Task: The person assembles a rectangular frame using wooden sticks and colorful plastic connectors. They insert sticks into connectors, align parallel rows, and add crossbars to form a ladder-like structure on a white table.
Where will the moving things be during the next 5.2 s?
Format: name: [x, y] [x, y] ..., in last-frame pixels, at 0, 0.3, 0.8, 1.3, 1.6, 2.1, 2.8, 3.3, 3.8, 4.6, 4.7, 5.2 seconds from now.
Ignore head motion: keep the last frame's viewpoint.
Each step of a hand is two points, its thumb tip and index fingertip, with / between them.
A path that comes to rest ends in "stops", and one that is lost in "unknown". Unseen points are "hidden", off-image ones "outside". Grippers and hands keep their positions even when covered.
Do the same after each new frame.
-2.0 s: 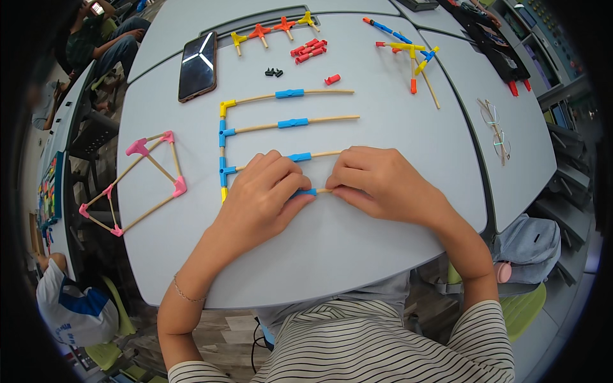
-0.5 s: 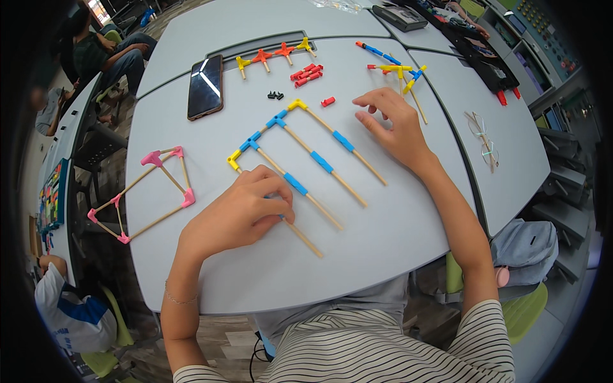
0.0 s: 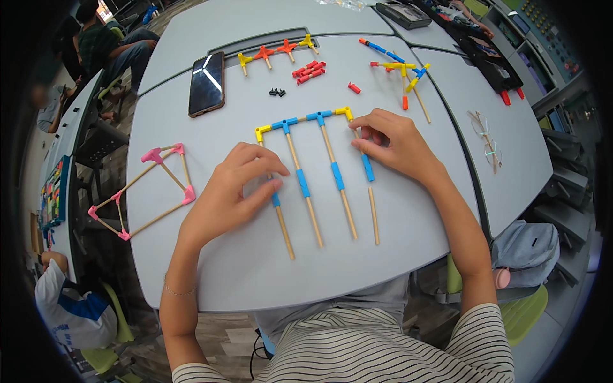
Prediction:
comb-shaped stick frame with blue and yellow connectors: [317, 168] [317, 169] [320, 170] [311, 185] [315, 191] [313, 189] [313, 194] [306, 182] [308, 182] [322, 171] [319, 168] [321, 160]
short wooden stick: [374, 214] [375, 214] [375, 216] [380, 170] [380, 164] [383, 158] [375, 158] [373, 149] [373, 149] [378, 141] [378, 141] [377, 131]
wooden stick with blue sleeve connector: [283, 224] [284, 226] [286, 241] [298, 247] [321, 253] [323, 250] [337, 249] [328, 261] [328, 261] [336, 259] [340, 237] [349, 211]
left hand: [274, 188]/[279, 178] [286, 176]/[282, 162] [317, 182]/[324, 170] [350, 163]/[356, 155] [349, 157]/[353, 150] [342, 150]/[345, 142] [329, 152]/[344, 144] [329, 143]/[338, 135] [330, 143]/[342, 134] [300, 224]/[296, 215] [299, 218]/[295, 211] [303, 210]/[298, 202]
right hand: [358, 144]/[357, 130] [366, 150]/[382, 146] [376, 212]/[386, 209] [384, 170]/[387, 162] [381, 169]/[387, 162] [376, 159]/[378, 154] [357, 154]/[360, 161] [362, 143]/[367, 151] [358, 142]/[366, 159] [323, 260]/[342, 241] [330, 243]/[344, 230] [341, 213]/[342, 205]

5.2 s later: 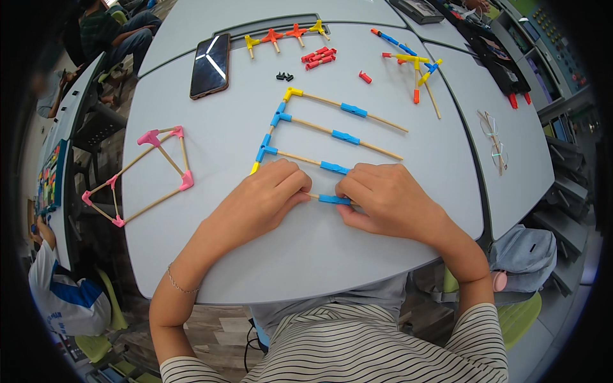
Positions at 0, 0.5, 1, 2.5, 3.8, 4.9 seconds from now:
comb-shaped stick frame with blue and yellow connectors: [328, 148] [322, 144] [328, 146] [322, 143] [319, 165] [317, 168]
short wooden stick: [388, 123] [375, 109] [385, 119] [384, 119] [379, 211] [373, 217]
wooden stick with blue sleeve connector: [353, 203] [348, 200] [346, 206] [341, 201] [276, 219] [272, 235]
left hand: [306, 200]/[302, 192] [304, 198]/[298, 194] [298, 195]/[299, 194] [275, 176]/[270, 164] [282, 158]/[275, 120] [305, 200]/[300, 167]
right hand: [345, 205]/[347, 197] [332, 209]/[341, 197] [329, 209]/[339, 199] [377, 122]/[383, 113] [362, 147]/[378, 146] [344, 195]/[333, 160]

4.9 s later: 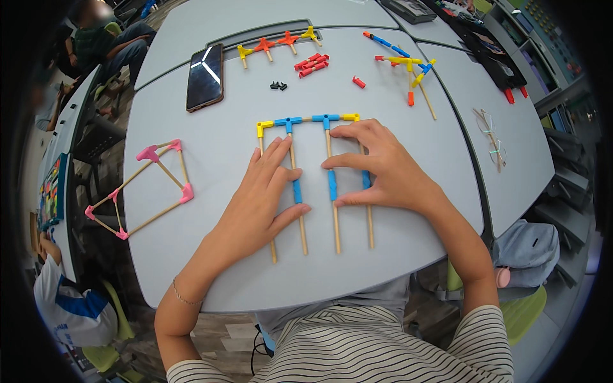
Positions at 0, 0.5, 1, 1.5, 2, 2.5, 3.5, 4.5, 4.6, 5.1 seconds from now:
blue T-shaped assembly with yellow ends and orange tip: [401, 53] [401, 53] [401, 53] [402, 55] [433, 59] [335, 202] [323, 212] [325, 203] stops
left hand: [303, 208]/[297, 176] [299, 197]/[295, 164] [264, 155]/[261, 131] [254, 149]/[257, 134] [259, 151]/[259, 135] [266, 153]/[261, 135] [293, 219]/[297, 210] [299, 238]/[309, 232] [296, 237]/[309, 232] [294, 234]/[308, 229]
right hand: [342, 201]/[329, 167] [346, 186]/[335, 153] [428, 82]/[430, 73] [425, 73]/[422, 62] [444, 74]/[439, 65] [366, 251]/[347, 228] [342, 265]/[349, 246] [348, 253]/[355, 240] [349, 251]/[356, 238] [350, 249]/[356, 234]

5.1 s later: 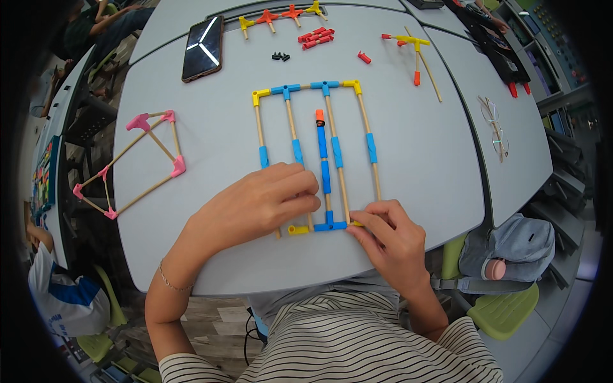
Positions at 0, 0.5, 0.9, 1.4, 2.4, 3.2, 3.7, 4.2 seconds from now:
long wooden stick: [428, 69] [428, 69] [428, 69] [428, 69] [428, 69] [428, 69] [422, 70] [450, 82]
left hand: [293, 211]/[308, 206] [290, 208]/[307, 204] [291, 211]/[310, 207] [299, 218]/[313, 210] [260, 120]/[266, 108] [236, 108]/[246, 105] stops
right hand: [350, 229]/[358, 214] [354, 227]/[357, 214] [358, 224]/[360, 212] [370, 229]/[359, 212] [362, 53]/[362, 47] [393, 41]/[386, 36] [423, 68]/[432, 75] [453, 86]/[452, 85]

